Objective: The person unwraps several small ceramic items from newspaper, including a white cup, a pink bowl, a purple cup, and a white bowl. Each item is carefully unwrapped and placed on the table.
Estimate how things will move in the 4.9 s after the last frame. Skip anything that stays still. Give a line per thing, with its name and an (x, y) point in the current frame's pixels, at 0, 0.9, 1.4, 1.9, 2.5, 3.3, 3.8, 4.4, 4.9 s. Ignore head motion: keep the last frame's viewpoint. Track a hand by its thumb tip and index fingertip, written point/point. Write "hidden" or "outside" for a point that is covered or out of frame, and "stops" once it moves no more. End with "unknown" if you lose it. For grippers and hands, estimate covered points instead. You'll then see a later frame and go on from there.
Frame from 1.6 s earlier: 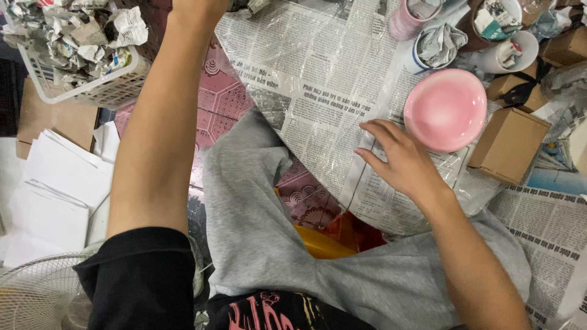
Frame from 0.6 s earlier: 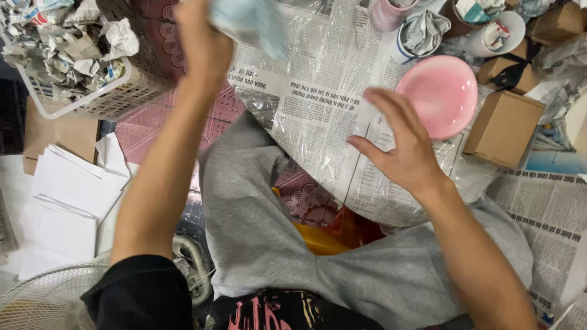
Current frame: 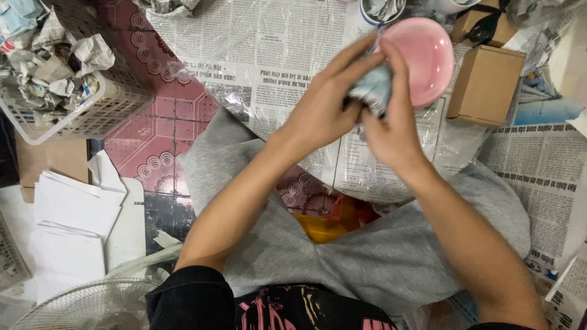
white cup with blue pattern: hidden (395, 82) (402, 77) (393, 81) (387, 87) (366, 106) (361, 97) (354, 94) (354, 96)
newspaper piece with blue headline and light blue patch: (371, 87) (383, 77) (370, 90) (355, 86) (356, 94) (366, 75) (366, 77) (404, 66) (396, 64)
left hand: (351, 102)/(381, 51) (365, 93)/(362, 97) (369, 117)/(352, 109) (319, 77)/(314, 13) (354, 70)/(341, 49) (364, 81)/(379, 83) (367, 87)/(373, 72) (338, 70)/(356, 75) (344, 76)/(358, 81)
right hand: (365, 110)/(383, 42) (403, 96)/(400, 54) (424, 76)/(407, 61) (413, 79)/(401, 64) (406, 86)/(401, 56) (383, 98)/(401, 84) (367, 116)/(373, 104) (468, 45)/(469, 35) (462, 61)/(510, 29)

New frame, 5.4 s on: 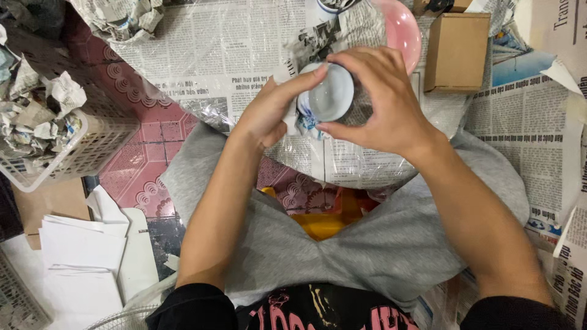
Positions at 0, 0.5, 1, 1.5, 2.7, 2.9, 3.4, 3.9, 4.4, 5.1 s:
white cup with blue pattern: (326, 93) (320, 114) (315, 152) (352, 159) (315, 114) (309, 109) (281, 91) (288, 99) (287, 103) (296, 80)
newspaper piece with blue headline and light blue patch: (330, 46) (312, 80) (311, 92) (305, 89) (326, 67) (327, 62) (321, 67) (320, 70) (312, 77) outside
left hand: (317, 70)/(329, 70) (299, 90)/(246, 67) (283, 78)/(257, 36) (332, 78)/(317, 36) (299, 97)/(276, 47) (299, 98)/(278, 37) (293, 98)/(274, 42) (289, 102)/(280, 52) (276, 93)/(277, 73) (250, 47)/outside
right hand: (322, 126)/(334, 56) (322, 145)/(323, 93) (334, 173)/(318, 139) (373, 183)/(347, 135) (327, 142)/(330, 94) (326, 138)/(330, 90) (316, 145)/(307, 91) (315, 149)/(306, 99) (315, 147)/(310, 95) (316, 109)/(329, 52)

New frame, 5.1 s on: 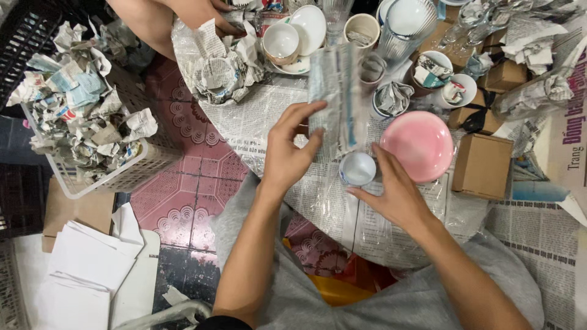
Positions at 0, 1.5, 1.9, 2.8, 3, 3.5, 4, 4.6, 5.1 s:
white cup with blue pattern: (357, 170) (357, 170) (357, 170) (357, 170) (357, 170) (357, 170) (357, 170) (362, 172) (354, 125)
newspaper piece with blue headline and light blue patch: (334, 101) (391, 170) (392, 179) (376, 173) (380, 172) (384, 169) (364, 169) (360, 170) (354, 126)
left hand: (318, 133)/(323, 102) (349, 167)/(337, 159) (354, 190)/(373, 183) (364, 166)/(370, 156) (365, 167)/(365, 159) (373, 166)/(374, 147) (355, 165)/(355, 155) (353, 166)/(347, 146) (346, 123)/(335, 114)
right hand: (355, 188)/(375, 145) (404, 167)/(405, 154) (396, 168)/(397, 154) (377, 188)/(376, 171) (381, 177)/(385, 166) (386, 169)/(391, 156) (370, 177)/(370, 167) (367, 178)/(365, 169) (355, 182)/(362, 156)

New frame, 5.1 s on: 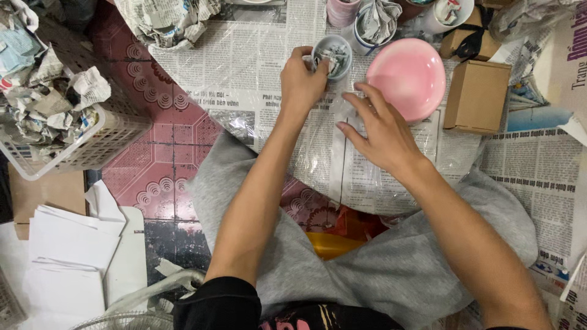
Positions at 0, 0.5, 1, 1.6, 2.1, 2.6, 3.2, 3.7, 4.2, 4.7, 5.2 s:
white cup with blue pattern: (332, 58) (326, 38) outside (309, 3) (309, 3) (309, 3) (309, 3) (309, 3) hidden hidden hidden
newspaper piece with blue headline and light blue patch: (332, 60) (328, 40) outside outside hidden hidden hidden hidden hidden hidden hidden
crumpled newspaper bundle: (172, 20) (172, 20) (172, 20) (172, 20) (207, 37) (322, 92) (317, 98) (312, 99) (250, 52) (250, 65) (250, 65)
torn newspaper piece with small blue logo: (168, 16) (168, 16) (168, 16) (168, 16) (203, 30) (318, 98) (319, 95) (354, 82) (351, 96) (341, 101) (371, 115)
left hand: (324, 61)/(311, 53) (322, 39)/(304, 38) (305, 0)/outside (168, 35)/(195, 37) (199, 55)/(200, 50) (292, 101)/(289, 80) (287, 86)/(301, 92) (294, 108)/(283, 88) (233, 68)/(238, 65) (342, 96)/(344, 89) (357, 114)/(361, 93)
right hand: (340, 127)/(345, 96) (335, 136)/(336, 109) (334, 140)/(333, 115) (330, 141)/(328, 114) (331, 136)/(329, 106) (325, 133)/(323, 105) (327, 115)/(331, 100) (356, 103)/(362, 88) (349, 119)/(352, 106) (342, 140)/(351, 120) (371, 181)/(427, 89)

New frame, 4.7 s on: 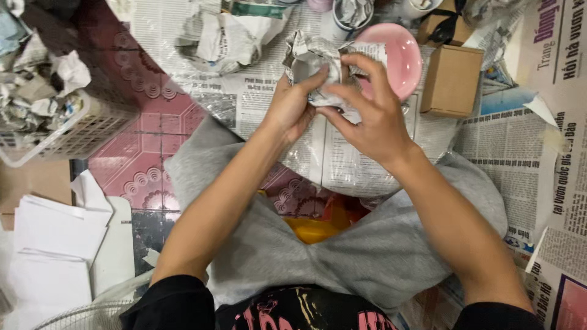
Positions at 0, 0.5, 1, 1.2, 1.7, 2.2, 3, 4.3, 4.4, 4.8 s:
torn newspaper piece with small blue logo: (316, 64) (345, 80) (353, 75) (357, 71) (353, 71) (355, 71) (371, 50) (352, 57) (352, 57) (346, 44)
brown cup with white inside: hidden (321, 70) (339, 74) (341, 75) (346, 76) (345, 74) (338, 77) (323, 63) (323, 62) (340, 78)
left hand: (323, 68)/(326, 63) (340, 86)/(344, 67) (332, 102)/(333, 44) (341, 108)/(345, 45) (338, 109)/(336, 48) (335, 97)/(329, 45) (324, 92)/(314, 55) (305, 56)/(323, 54) (310, 62)/(320, 55) (326, 100)/(322, 54)
right hand: (324, 113)/(331, 91) (348, 145)/(397, 46) (355, 84)/(372, 70) (356, 87)/(368, 77) (355, 91)/(359, 82) (392, 67)/(393, 67) (461, 19)/(466, 18) (339, 126)/(335, 126) (343, 131)/(336, 129) (364, 74)/(376, 53)

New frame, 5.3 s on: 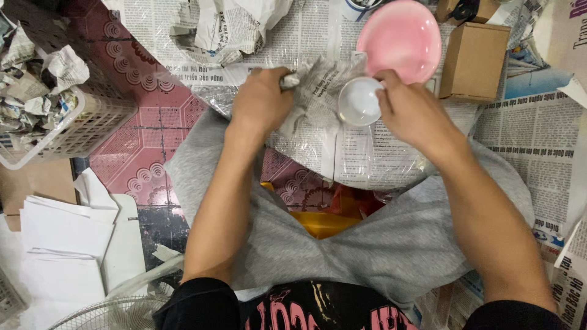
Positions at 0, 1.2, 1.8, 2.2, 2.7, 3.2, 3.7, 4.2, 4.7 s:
torn newspaper piece with small blue logo: (316, 90) (343, 49) (394, 69) (391, 68) (344, 108) (341, 93) (356, 90) (351, 85) (345, 110)
left hand: (288, 88)/(289, 74) (314, 47)/(321, 55) (347, 116)/(356, 59) (349, 85)/(357, 86) (329, 62)/(337, 66) (336, 77)/(340, 64) (342, 95)/(354, 53) (339, 96)/(350, 50) (338, 99)/(355, 88)
right hand: (378, 92)/(379, 81) (379, 99)/(384, 28) (433, 30)/(435, 8) (439, 29)/(442, 5) (366, 164)/(354, 115) (363, 105)/(364, 86) (363, 92)/(367, 69) (381, 98)/(372, 66) (371, 110)/(367, 93)

